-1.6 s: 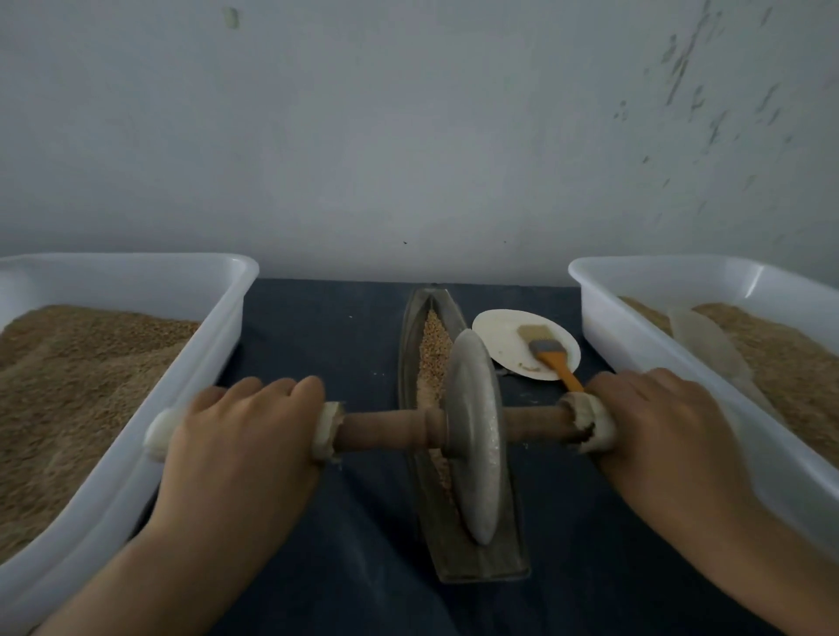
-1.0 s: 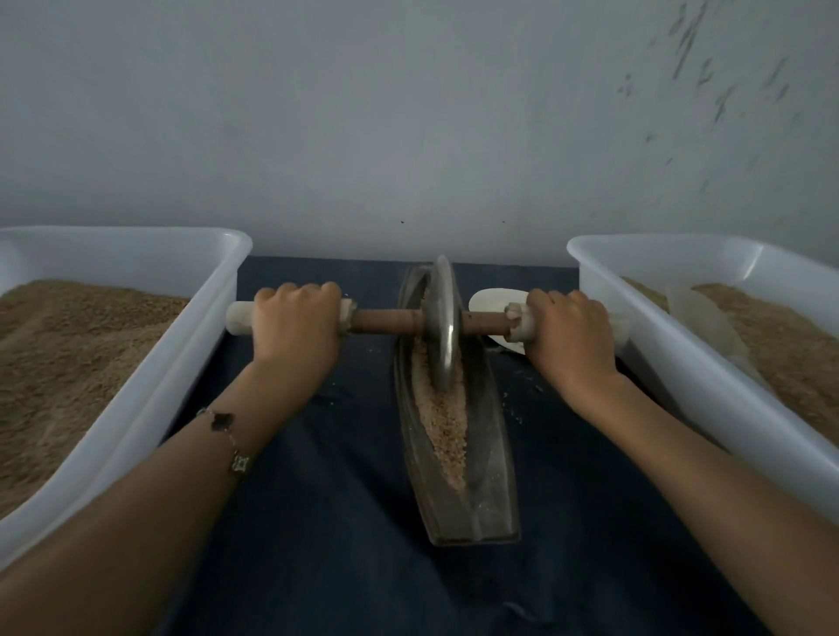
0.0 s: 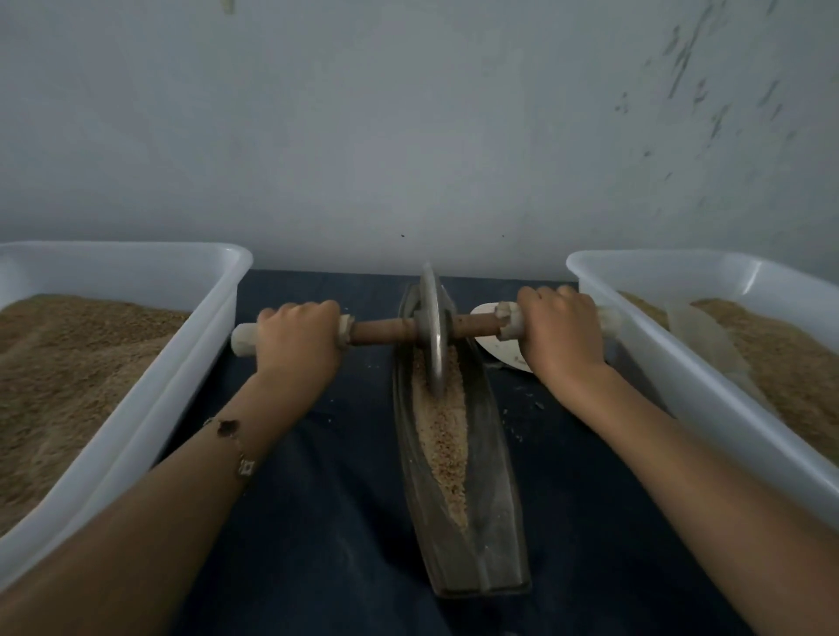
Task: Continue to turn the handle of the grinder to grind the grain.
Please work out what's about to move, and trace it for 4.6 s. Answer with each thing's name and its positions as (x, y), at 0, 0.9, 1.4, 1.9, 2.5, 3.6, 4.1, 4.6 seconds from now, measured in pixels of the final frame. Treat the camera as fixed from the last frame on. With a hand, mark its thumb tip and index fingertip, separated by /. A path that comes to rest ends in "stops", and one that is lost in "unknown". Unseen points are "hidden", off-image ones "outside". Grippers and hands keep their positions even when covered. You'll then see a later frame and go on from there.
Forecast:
metal grinding wheel with wooden handle: (433, 328) (439, 321) (458, 424) (440, 328) (466, 426) (454, 407) (440, 326) (462, 416)
left hand: (330, 330)/(329, 329) (339, 320)/(334, 315) (302, 478)/(304, 451) (332, 327)/(329, 324) (304, 458)/(297, 434) (337, 404)/(306, 407) (336, 328)/(331, 321) (316, 453)/(315, 424)
right hand: (533, 316)/(527, 310) (532, 309)/(526, 312) (594, 455)/(591, 425) (540, 321)/(533, 318) (609, 459)/(602, 431) (570, 426)/(567, 407) (539, 320)/(533, 325) (588, 457)/(585, 427)

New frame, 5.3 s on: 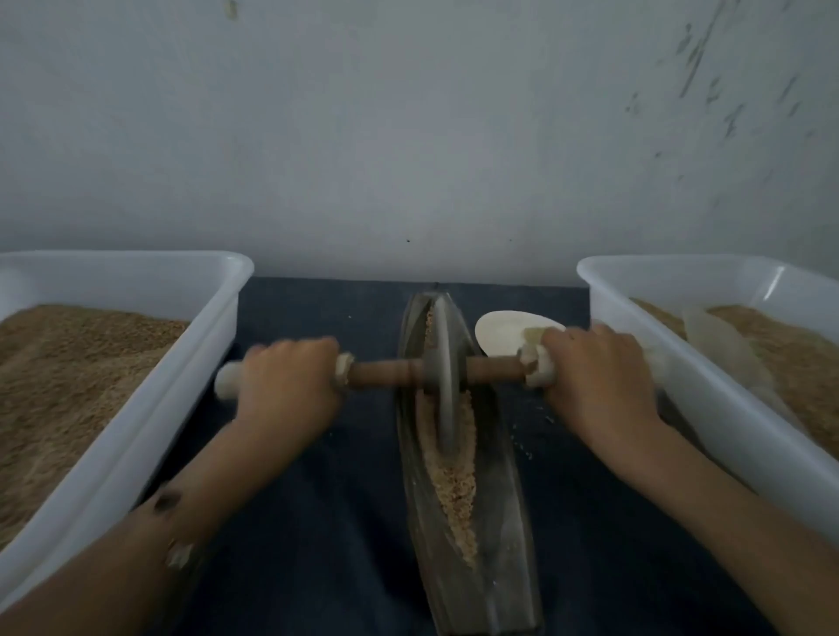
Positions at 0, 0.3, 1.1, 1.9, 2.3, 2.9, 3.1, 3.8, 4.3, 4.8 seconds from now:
metal grinding wheel with wooden handle: (446, 372) (464, 448) (456, 375) (432, 318) (444, 393) (447, 358) (445, 319) (458, 424) (443, 326) (468, 440)
left hand: (333, 370)/(329, 368) (327, 451)/(297, 452) (348, 376)/(337, 363) (337, 334)/(335, 335) (335, 403)/(320, 402) (339, 362)/(327, 359) (337, 323)/(335, 315) (307, 458)/(304, 449) (338, 326)/(337, 322) (292, 488)/(299, 470)
right hand: (543, 370)/(548, 359) (603, 477)/(597, 437) (548, 380)/(552, 373) (530, 296)/(526, 295) (568, 397)/(564, 375) (546, 348)/(544, 347) (539, 302)/(537, 307) (601, 440)/(594, 420) (548, 319)/(542, 320) (613, 461)/(613, 442)

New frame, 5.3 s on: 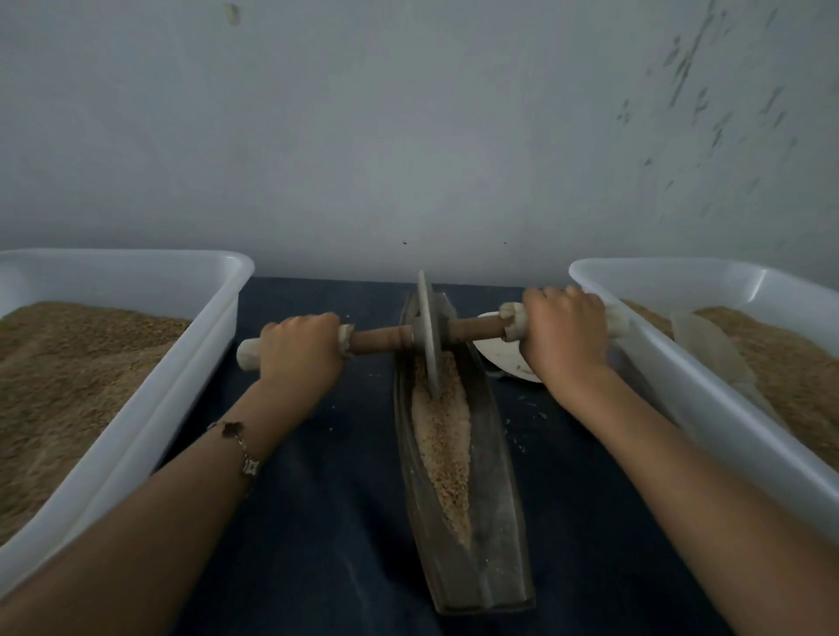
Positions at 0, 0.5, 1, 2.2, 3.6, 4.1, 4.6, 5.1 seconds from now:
metal grinding wheel with wooden handle: (429, 334) (464, 429) (427, 340) (422, 340) (457, 424) (443, 349) (459, 420) (443, 358)
left hand: (333, 341)/(331, 340) (307, 498)/(313, 459) (342, 353)/(334, 354) (329, 351)/(327, 349) (314, 458)/(313, 441) (344, 346)/(336, 343) (327, 455)/(316, 434) (332, 359)/(325, 358)
right hand: (541, 323)/(534, 317) (590, 453)/(588, 427) (523, 327)/(516, 318) (517, 330)/(515, 316) (573, 451)/(572, 417) (520, 346)/(526, 341) (556, 447)/(559, 418) (535, 357)/(535, 348)

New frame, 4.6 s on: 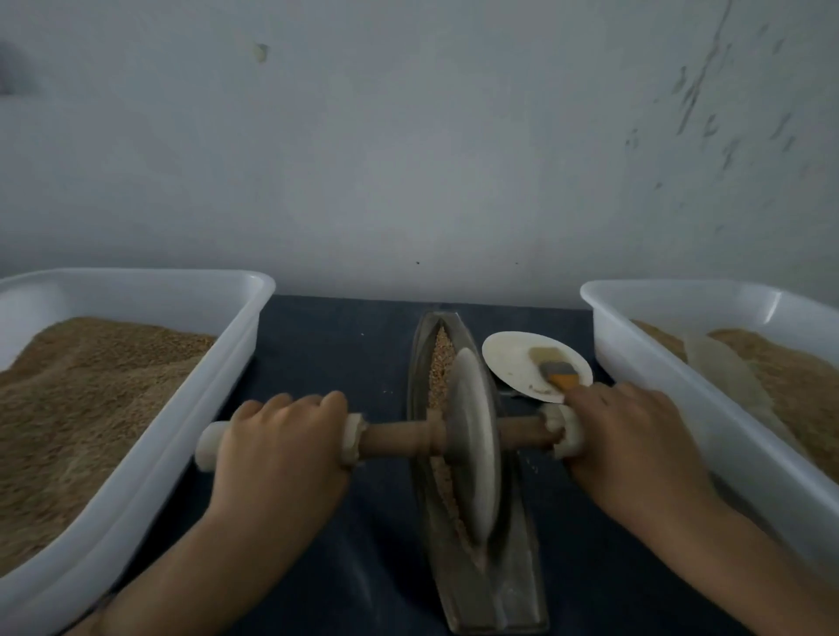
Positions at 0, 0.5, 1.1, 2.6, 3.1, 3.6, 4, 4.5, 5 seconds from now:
metal grinding wheel with wooden handle: (472, 438) (456, 376) (472, 445) (454, 393) (467, 418) (471, 423) (454, 339) (488, 470) (444, 351)
left hand: (342, 470)/(334, 448) (348, 376)/(342, 375) (340, 436)/(318, 443) (343, 396)/(334, 394) (338, 432)/(328, 419) (322, 439)/(325, 423) (344, 337)/(343, 326) (281, 527)/(297, 490) (338, 358)/(337, 355)
right hand: (569, 468)/(572, 438) (547, 377)/(547, 367) (592, 467)/(588, 443) (555, 396)/(556, 383) (562, 434)/(562, 404) (573, 450)/(565, 415) (545, 340)/(540, 333) (606, 525)/(612, 479) (547, 333)/(535, 324)

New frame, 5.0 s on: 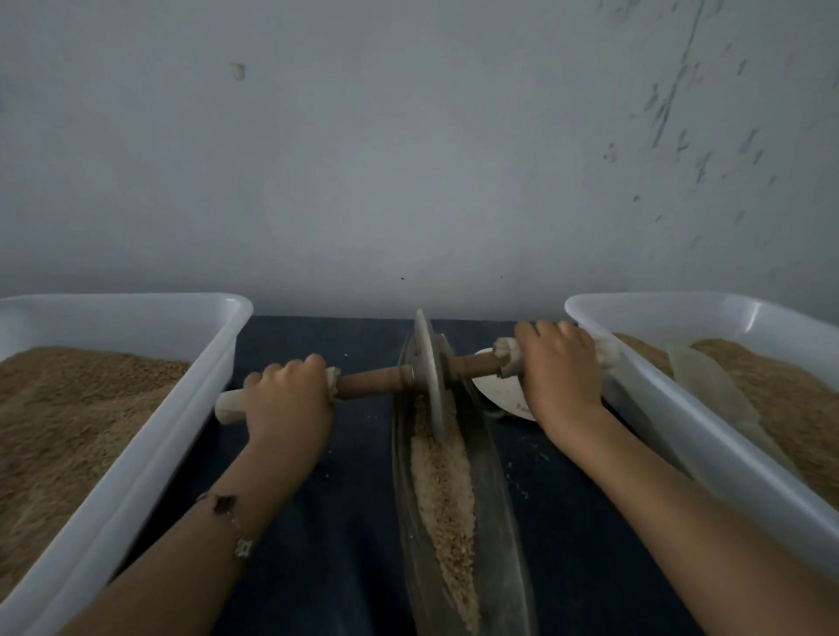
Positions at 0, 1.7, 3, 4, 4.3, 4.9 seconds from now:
metal grinding wheel with wooden handle: (429, 372) (448, 490) (444, 420) (446, 411) (439, 379) (454, 464)
left hand: (319, 383)/(317, 380) (290, 521)/(277, 502) (317, 440)/(309, 436) (322, 402)/(315, 394) (316, 376)/(313, 372) (318, 533)/(317, 489)
right hand: (532, 351)/(520, 342) (601, 502)/(587, 452) (557, 418)/(546, 398) (564, 407)/(552, 390) (546, 372)/(550, 363) (562, 490)/(553, 454)

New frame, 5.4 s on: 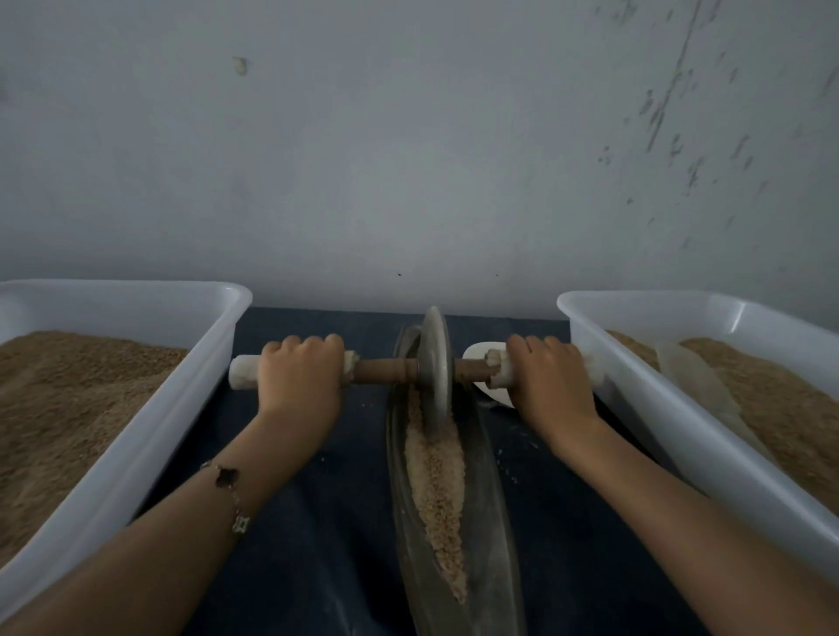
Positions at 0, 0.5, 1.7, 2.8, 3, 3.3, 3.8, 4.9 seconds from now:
metal grinding wheel with wooden handle: (435, 370) (457, 464) (447, 431) (441, 410) (431, 353) (438, 396) (446, 435) (433, 423)
left hand: (336, 372)/(333, 355) (296, 512)/(306, 479) (317, 444)/(309, 440) (327, 403)/(318, 403) (327, 352)/(324, 352) (326, 390)/(318, 389) (324, 429)/(304, 432) (314, 436)/(296, 436)
right hand: (519, 369)/(516, 363) (579, 502)/(575, 473) (538, 434)/(533, 412) (538, 409)/(531, 387) (532, 343)/(526, 340) (541, 392)/(539, 386) (574, 463)/(562, 432) (571, 431)/(556, 402)

